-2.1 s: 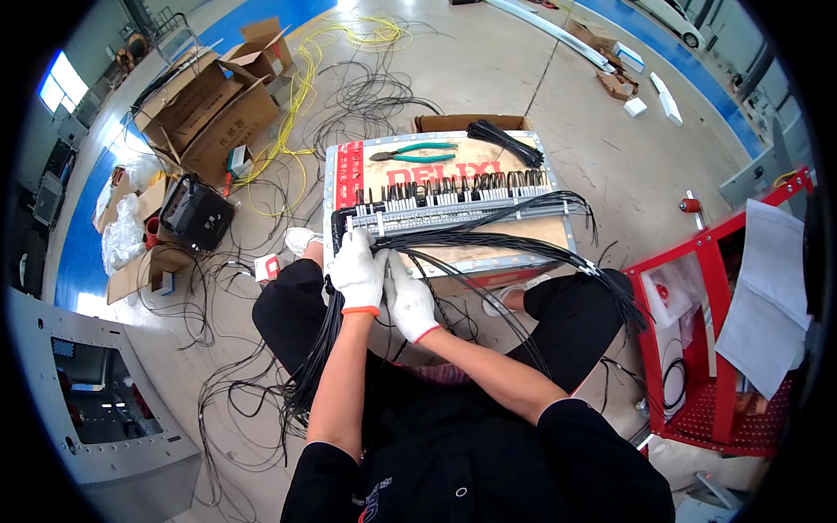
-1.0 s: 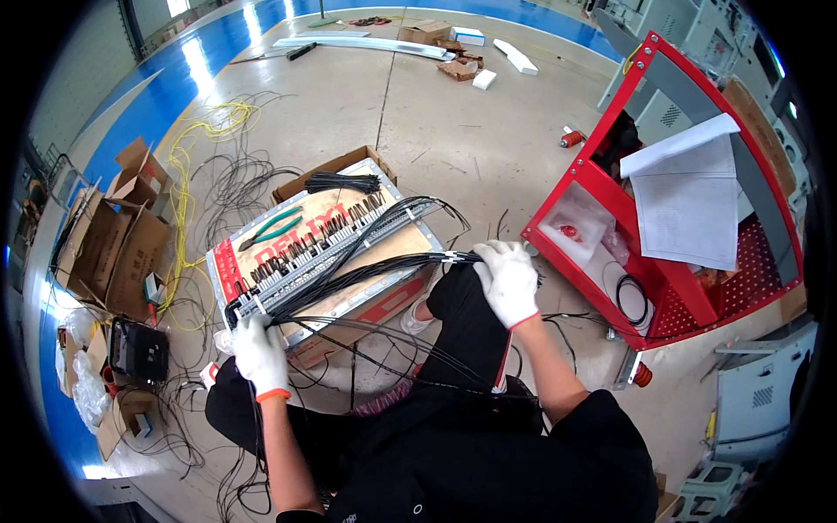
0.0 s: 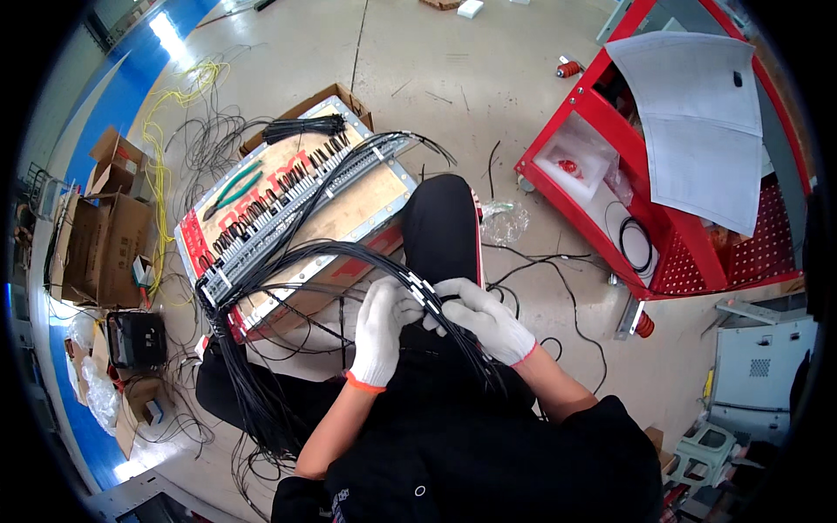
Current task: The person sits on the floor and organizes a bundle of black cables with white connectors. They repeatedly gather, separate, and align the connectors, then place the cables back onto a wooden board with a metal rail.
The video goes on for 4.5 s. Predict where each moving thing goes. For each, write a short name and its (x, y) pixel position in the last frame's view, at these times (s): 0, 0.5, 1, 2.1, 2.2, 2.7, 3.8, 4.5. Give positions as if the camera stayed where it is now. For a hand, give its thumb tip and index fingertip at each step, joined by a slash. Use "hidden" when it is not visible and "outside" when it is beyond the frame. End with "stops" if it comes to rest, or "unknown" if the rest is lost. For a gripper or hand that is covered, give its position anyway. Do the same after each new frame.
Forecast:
bundle of black cables with white connectors: (399, 273) (326, 271) (306, 241) (304, 298) (305, 299) (303, 302) (306, 299) (313, 298)
left hand: (394, 285)/(404, 280) (360, 329)/(350, 302) (317, 277)/(319, 264) (313, 344)/(313, 337) (310, 344)/(314, 335) (312, 344)/(315, 336) (314, 342)/(312, 333) (320, 341)/(320, 331)
right hand: (446, 307)/(433, 303) (353, 326)/(346, 299) (318, 226)/(315, 236) (344, 304)/(331, 308) (343, 305)/(331, 308) (327, 311)/(321, 322) (327, 315)/(322, 317) (343, 299)/(346, 281)

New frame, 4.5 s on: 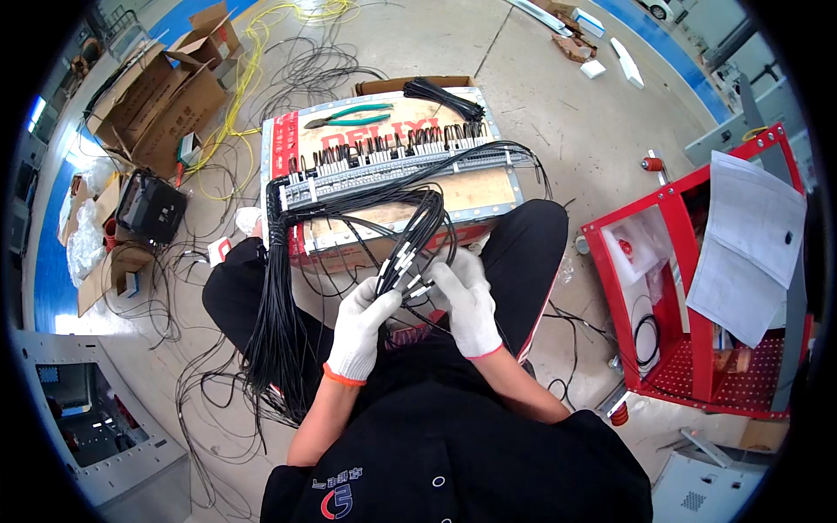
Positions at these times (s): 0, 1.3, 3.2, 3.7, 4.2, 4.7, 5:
right hand: (440, 266)/(444, 251) (427, 258)/(420, 268) (419, 253)/(405, 257) (416, 253)/(405, 256) (424, 259)/(418, 254) (414, 266)/(402, 264) (413, 266)/(401, 271)

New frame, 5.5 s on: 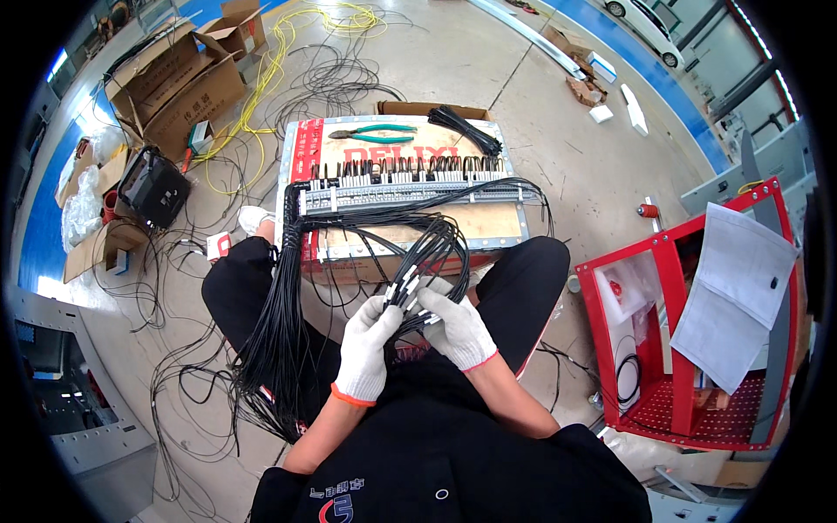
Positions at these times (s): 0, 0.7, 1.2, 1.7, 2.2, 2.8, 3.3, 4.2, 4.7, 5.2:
bundle of black cables with white connectors: (424, 264) (427, 267) (427, 267) (424, 264) (429, 268) (427, 267) (433, 270) (437, 279) (437, 285) (434, 285)
left hand: (400, 311)/(399, 303) (405, 315)/(401, 307) (401, 312)/(398, 307) (391, 308)/(392, 299) (403, 313)/(396, 303) (398, 311)/(394, 300) (405, 315)/(404, 303) (400, 321)/(398, 307) (405, 336)/(404, 304) (406, 328)/(407, 312)
right hand: (424, 290)/(412, 287) (432, 283)/(419, 286) (428, 277)/(416, 278) (426, 289)/(414, 282) (432, 287)/(427, 281) (442, 278)/(425, 275) (437, 275)/(430, 285) (432, 276)/(425, 280) (434, 281)/(434, 286) (437, 282)/(430, 291)

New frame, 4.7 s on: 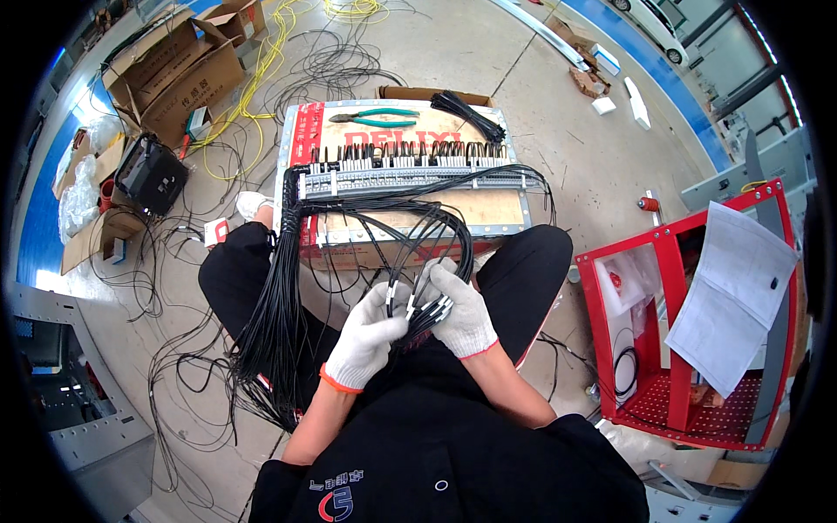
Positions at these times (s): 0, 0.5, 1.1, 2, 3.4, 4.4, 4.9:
left hand: (406, 324)/(406, 291) (407, 316)/(408, 299) (399, 313)/(404, 297) (383, 299)/(390, 292) (391, 308)/(393, 295) (399, 321)/(400, 295) (398, 312)/(402, 296)
right hand: (437, 268)/(436, 272) (439, 269)/(433, 278) (444, 269)/(433, 271) (421, 272)/(411, 275) (424, 272)/(413, 277) (427, 282)/(426, 280) (434, 264)/(423, 279)

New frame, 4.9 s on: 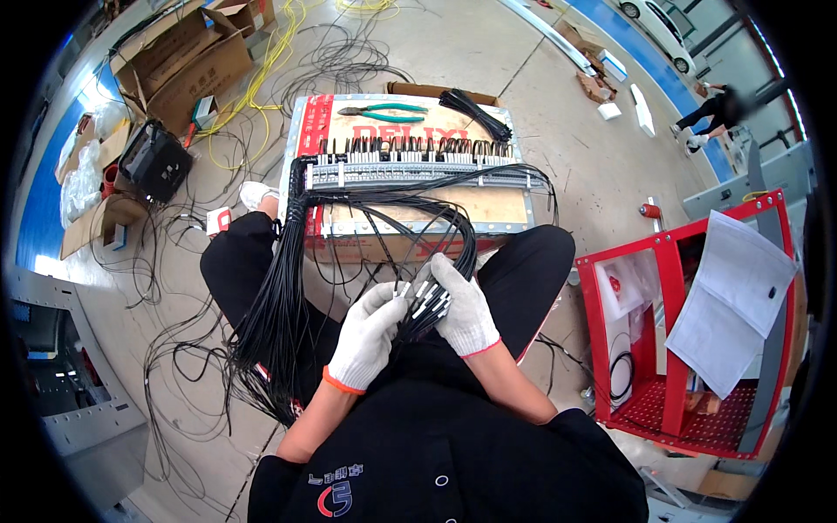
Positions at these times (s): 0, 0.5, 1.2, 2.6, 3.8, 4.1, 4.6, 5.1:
bundle of black cables with white connectors: (445, 269) (441, 271) (439, 259) (461, 257) (472, 226) stops
left hand: (401, 304)/(405, 289) (408, 309)/(413, 291) (432, 327)/(434, 311) (471, 345)/(461, 334) (343, 218)/(356, 214) (332, 221)/(351, 210) (358, 218)/(370, 221) (367, 206)/(381, 212)
right hand: (438, 257)/(427, 272) (445, 261)/(438, 269) (459, 261)/(444, 270) (502, 246)/(469, 249) (373, 215)/(375, 200) (374, 213)/(379, 197) (365, 210)/(362, 189) (364, 204)/(369, 200)

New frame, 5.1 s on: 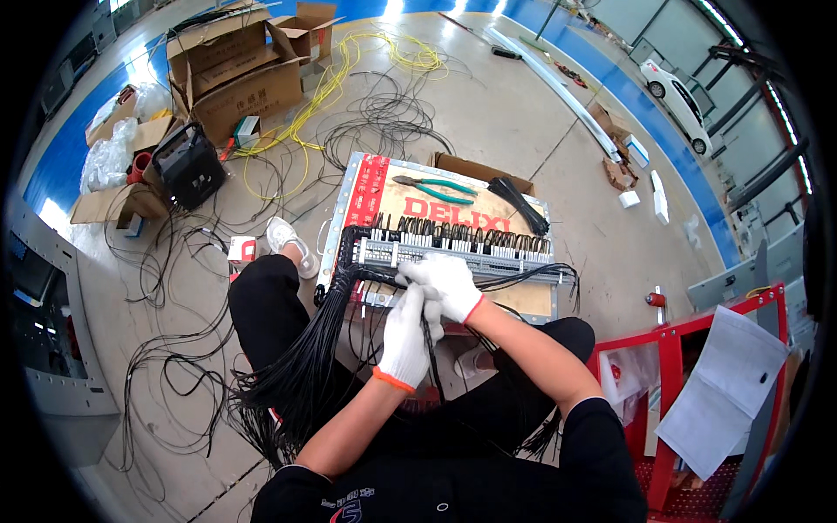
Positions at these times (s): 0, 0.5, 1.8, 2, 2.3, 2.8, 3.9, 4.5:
bundle of black cables with white connectors: (494, 311) (512, 336) stops
twisted black cable strand: (433, 356) (433, 351) (590, 369) (586, 389) (511, 401) (470, 389) (473, 394) (475, 397)
single long black cable: hidden hidden hidden (626, 405) (585, 432) hidden (589, 387) (558, 484)
left hand: (415, 286)/(428, 295) (402, 293)/(407, 285) (397, 258)/(408, 269) (398, 257)/(411, 269) (388, 259)/(401, 270) (388, 263)/(397, 272) (394, 268)/(404, 279) (398, 275)/(409, 280)
right hand: (408, 280)/(413, 277) (413, 292)/(416, 297) (725, 399)/(727, 385) unknown

